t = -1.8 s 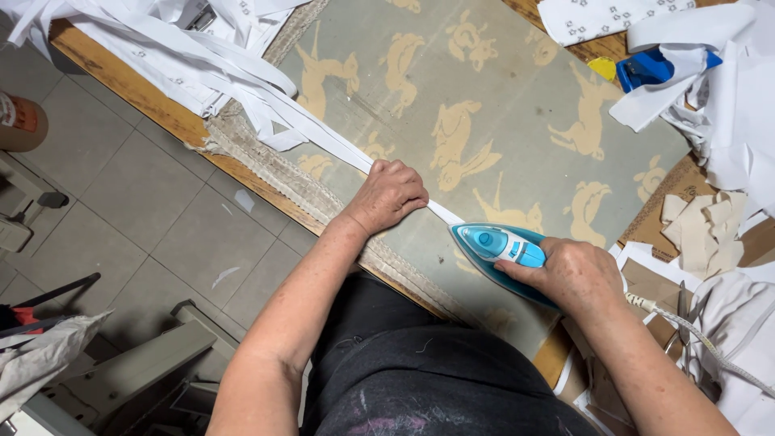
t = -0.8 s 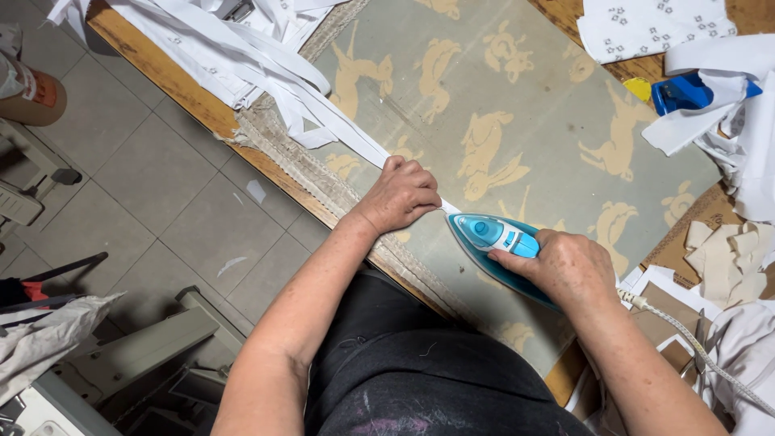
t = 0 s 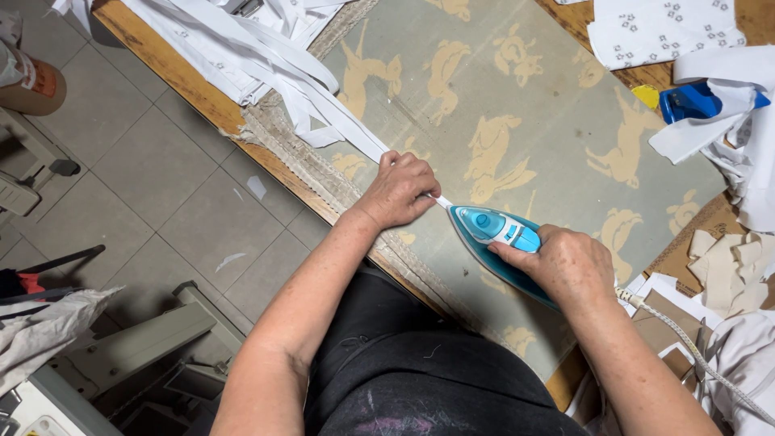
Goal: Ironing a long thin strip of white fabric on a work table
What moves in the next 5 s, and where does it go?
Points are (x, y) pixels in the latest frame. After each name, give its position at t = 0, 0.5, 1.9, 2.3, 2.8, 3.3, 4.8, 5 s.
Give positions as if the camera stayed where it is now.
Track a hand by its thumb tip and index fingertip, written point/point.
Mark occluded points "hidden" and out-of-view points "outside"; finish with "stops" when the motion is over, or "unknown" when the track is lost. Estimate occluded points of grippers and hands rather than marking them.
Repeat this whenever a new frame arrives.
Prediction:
teal and white steam iron: (506, 245) (500, 240) (474, 223) (461, 213) (447, 200) (431, 188) (398, 158) (397, 157)
long thin white fabric strip: (441, 201) (435, 197) (406, 174) (400, 166) (392, 160) (373, 144) (355, 131) (353, 125)
left hand: (437, 201)/(431, 196) (431, 197)/(424, 193) (395, 173)/(395, 165) (391, 153)/(384, 154) (392, 154)/(378, 153) (369, 141)/(361, 138) (359, 133)/(354, 127) (357, 131)/(352, 121)
right hand: (494, 250)/(537, 257) (490, 246)/(533, 251) (463, 230)/(506, 229) (452, 222)/(497, 220) (438, 207)/(483, 205) (423, 193)/(467, 188) (388, 163)/(437, 166) (383, 156)/(432, 160)

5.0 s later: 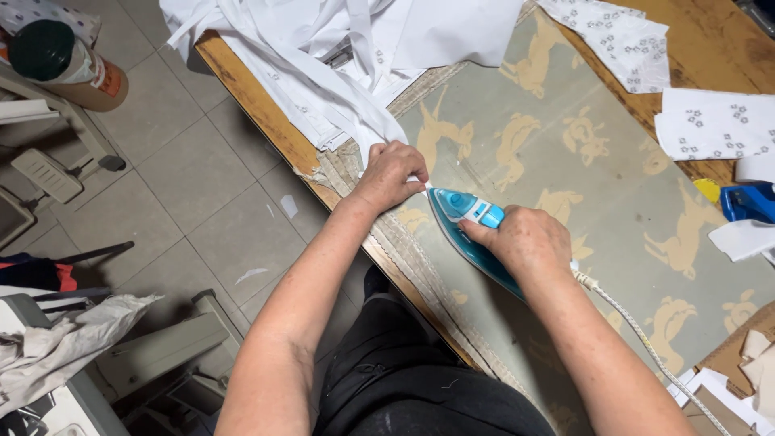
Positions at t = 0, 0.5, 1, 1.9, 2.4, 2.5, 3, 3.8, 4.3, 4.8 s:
teal and white steam iron: (478, 231) (482, 232) (484, 225) (643, 230) stops
long thin white fabric strip: (426, 185) (422, 186) (422, 186) (422, 186) (523, 293) (528, 305) (568, 326) (487, 254) (503, 212) (507, 237)
left hand: (425, 188)/(423, 179) (431, 248)/(433, 246) (453, 308)/(452, 309) (469, 271)/(475, 242) (473, 274)/(478, 241) (475, 281)/(479, 247) (498, 298)/(512, 282) (366, 121)/(382, 115) unknown
right hand: (461, 225)/(503, 233) (460, 223)/(504, 232) (461, 206)/(503, 218) (630, 267)/(649, 255) (568, 355)/(579, 360) (594, 380)/(601, 382) outside (610, 365)/(607, 367) (613, 359)/(614, 354) (617, 361)/(621, 352)

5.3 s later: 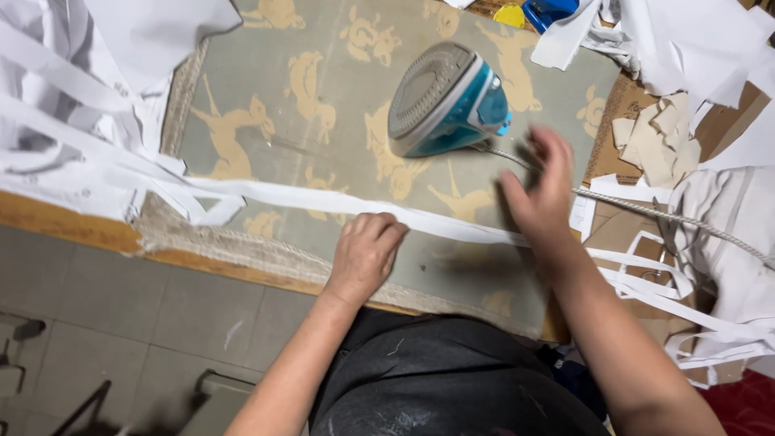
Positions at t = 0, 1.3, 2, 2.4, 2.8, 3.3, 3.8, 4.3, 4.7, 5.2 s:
teal and white steam iron: (448, 103) (553, 265) (525, 258) (506, 251) (485, 243) (467, 236) (459, 233) (449, 233) (448, 231) (434, 228)
long thin white fabric strip: (387, 213) (404, 227) (449, 236) (435, 231) (420, 226) (392, 222) (390, 223) (383, 222) (373, 219) (358, 217)
left hand: (403, 234)/(405, 225) (469, 238)/(462, 236) (438, 231)/(431, 227) (423, 227)/(413, 222) (411, 225)/(402, 217) (379, 223)/(376, 218) (381, 223)/(380, 221) (378, 217)/(379, 212) (370, 216)/(370, 200) (359, 216)/(357, 201)
right hand: (504, 175)/(530, 134) (572, 287)/(562, 249) (539, 280)/(529, 241) (518, 272)/(507, 233) (489, 266)/(479, 222) (468, 258)/(461, 213) (460, 254)/(450, 211) (449, 254)/(438, 211) (443, 253)/(435, 209) (427, 248)/(422, 205)

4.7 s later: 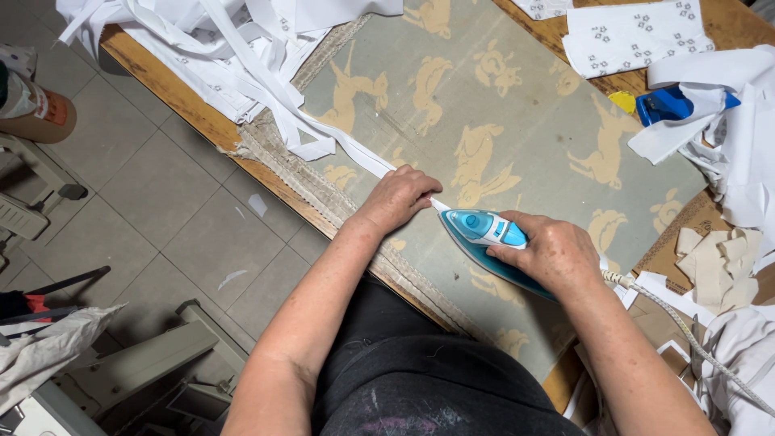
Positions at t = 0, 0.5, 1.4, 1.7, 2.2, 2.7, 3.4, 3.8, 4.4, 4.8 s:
teal and white steam iron: (498, 243) (487, 234) (492, 235) (488, 237) (476, 230) (467, 223) (448, 207) (438, 199) (428, 192) (437, 186)
long thin white fabric strip: (437, 205) (427, 197) (431, 203) (429, 201) (421, 193) (408, 185) (394, 173) (380, 163) stops
left hand: (433, 204)/(439, 190) (424, 199)/(429, 186) (429, 202)/(423, 197) (427, 201)/(422, 196) (419, 189)/(407, 187) (401, 183)/(392, 175) (386, 167)/(377, 164) (370, 157)/(361, 154) (364, 156)/(356, 154) (362, 155)/(355, 153)
right hand: (492, 253)/(500, 215) (481, 242)/(491, 206) (488, 238)/(499, 205) (482, 241)/(492, 205) (473, 236)/(479, 199) (462, 229)/(467, 193) (442, 213)/(450, 179) (433, 207)/(440, 171) (420, 195)/(430, 164) (430, 184)/(444, 154)

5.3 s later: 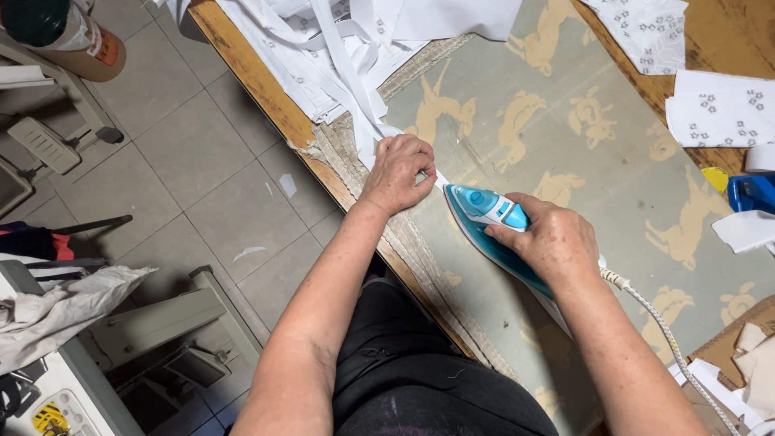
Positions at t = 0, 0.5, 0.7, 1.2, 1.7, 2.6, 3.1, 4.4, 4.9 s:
teal and white steam iron: (499, 231) (486, 224) (485, 223) (500, 201) (655, 213) (664, 231) stops
long thin white fabric strip: (440, 180) (434, 174) (433, 173) (452, 200) (501, 254) (530, 289) (567, 340) (595, 364) (597, 366)
left hand: (432, 178)/(427, 176) (428, 171)/(422, 172) (428, 169)/(421, 171) (428, 170)/(422, 171) (428, 171)/(422, 173) (504, 257)/(499, 254) (573, 357)/(572, 342) (573, 363)/(590, 372) (566, 360)/(590, 372)
right hand: (495, 231)/(511, 199) (482, 224)/(498, 191) (482, 223)/(499, 191) (493, 191)/(514, 168) (656, 246)/(692, 228) outside outside (597, 379)/(606, 371) (610, 381)/(631, 364)

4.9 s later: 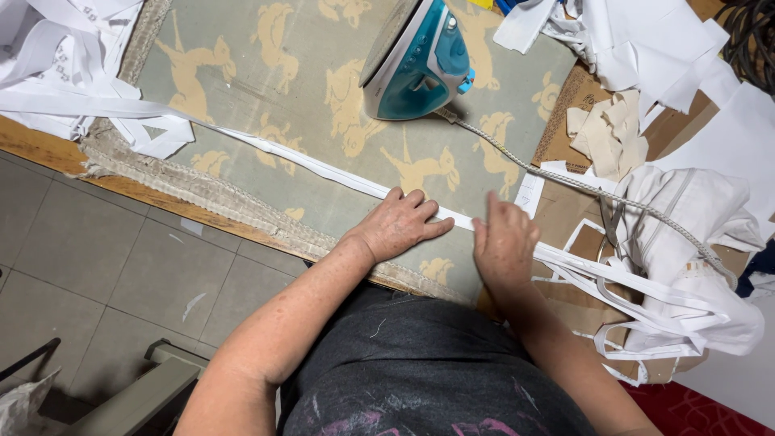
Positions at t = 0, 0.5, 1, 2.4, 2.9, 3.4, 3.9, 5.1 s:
teal and white steam iron: (415, 62) (415, 62) (413, 65) (483, 236) (457, 229) (441, 223) (423, 213) (389, 199)
long thin white fabric strip: (451, 216) (449, 217) (444, 218) (414, 205) (400, 201) (370, 190) (360, 187) (333, 174)
left hand: (425, 226)/(447, 225) (423, 226)/(446, 225) (418, 228)/(447, 225) (405, 203)/(392, 199) (395, 204)/(382, 198) (353, 183)/(345, 181) (347, 186)/(341, 184) (325, 172)/(316, 172)
right hand: (472, 222)/(482, 198) (537, 190)/(537, 184) (425, 105)/(439, 72) (489, 254)/(507, 227) (461, 242)/(480, 218) (445, 239)/(467, 213) (425, 229)/(446, 198) (385, 211)/(410, 183)

